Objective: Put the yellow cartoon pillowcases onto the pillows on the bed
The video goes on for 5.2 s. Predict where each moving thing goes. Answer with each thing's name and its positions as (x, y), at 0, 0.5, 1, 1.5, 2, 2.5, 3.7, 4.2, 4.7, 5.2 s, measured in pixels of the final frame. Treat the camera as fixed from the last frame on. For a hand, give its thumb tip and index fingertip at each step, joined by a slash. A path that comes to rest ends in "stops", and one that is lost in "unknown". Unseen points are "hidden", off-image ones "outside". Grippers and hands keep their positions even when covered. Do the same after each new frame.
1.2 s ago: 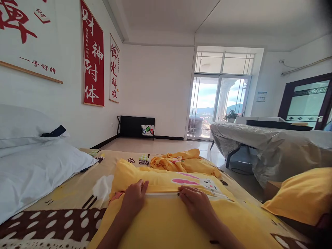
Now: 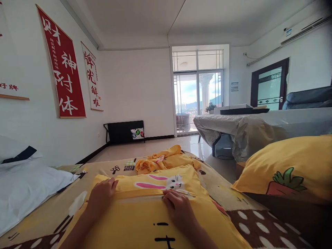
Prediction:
pillow in yellow bunny pillowcase: (145, 211) (151, 211) (154, 211) (153, 209) (150, 212) (150, 214) (150, 213) (145, 218) stops
left hand: (117, 182)/(116, 190) (164, 187)/(163, 195) (167, 186)/(165, 193) (175, 182)/(176, 188) (176, 184)/(176, 190) (177, 187)/(176, 192) (171, 192)/(172, 195) (102, 200)/(102, 201) (89, 213)/(94, 210) (103, 198)/(106, 201)
right hand: (166, 197)/(163, 204) (167, 196)/(164, 202) (180, 193)/(177, 200) (179, 193)/(177, 200) (197, 189)/(195, 193) (199, 190)/(198, 191) (195, 189)/(191, 194) (191, 190)/(186, 191) (194, 195)/(192, 198) (184, 180)/(181, 182)

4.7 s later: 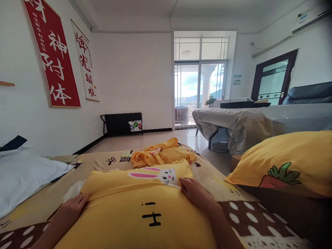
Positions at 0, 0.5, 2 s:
pillow in yellow bunny pillowcase: (137, 209) (135, 210) (131, 227)
left hand: (80, 203)/(86, 200) (92, 190)/(97, 193) (131, 200)/(139, 196)
right hand: (187, 187)/(184, 190) (177, 173)/(175, 175) (145, 201)/(140, 199)

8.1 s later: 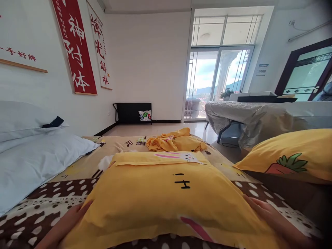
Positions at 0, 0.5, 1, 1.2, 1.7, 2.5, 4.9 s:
pillow in yellow bunny pillowcase: (158, 194) (163, 148) (157, 186) (160, 172) (160, 183) (160, 187) (163, 178)

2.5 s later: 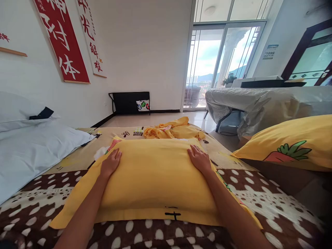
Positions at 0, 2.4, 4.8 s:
pillow in yellow bunny pillowcase: (156, 176) (159, 167) (153, 176)
left hand: (120, 153)/(119, 150) (116, 139)/(116, 139) (116, 200)/(113, 174)
right hand: (189, 150)/(190, 146) (196, 142)/(195, 142) (197, 185)/(196, 169)

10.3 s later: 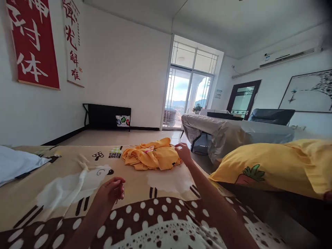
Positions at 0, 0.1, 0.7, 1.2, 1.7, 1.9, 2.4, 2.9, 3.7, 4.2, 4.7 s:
empty yellow cartoon pillowcase: (145, 156) (145, 155) (130, 151) (87, 208) (123, 205) (128, 204) (140, 207) (136, 211) (119, 203) (111, 219) (96, 210)
left hand: (123, 181)/(124, 183) (121, 181)/(122, 183) (113, 177)/(115, 179) (114, 184)/(107, 172) (113, 187)/(115, 183) (116, 185)/(117, 182) (125, 217)/(132, 196) (126, 210)/(128, 205) (78, 177)/(76, 179) (54, 188)/(53, 186) (32, 179)/(32, 180)

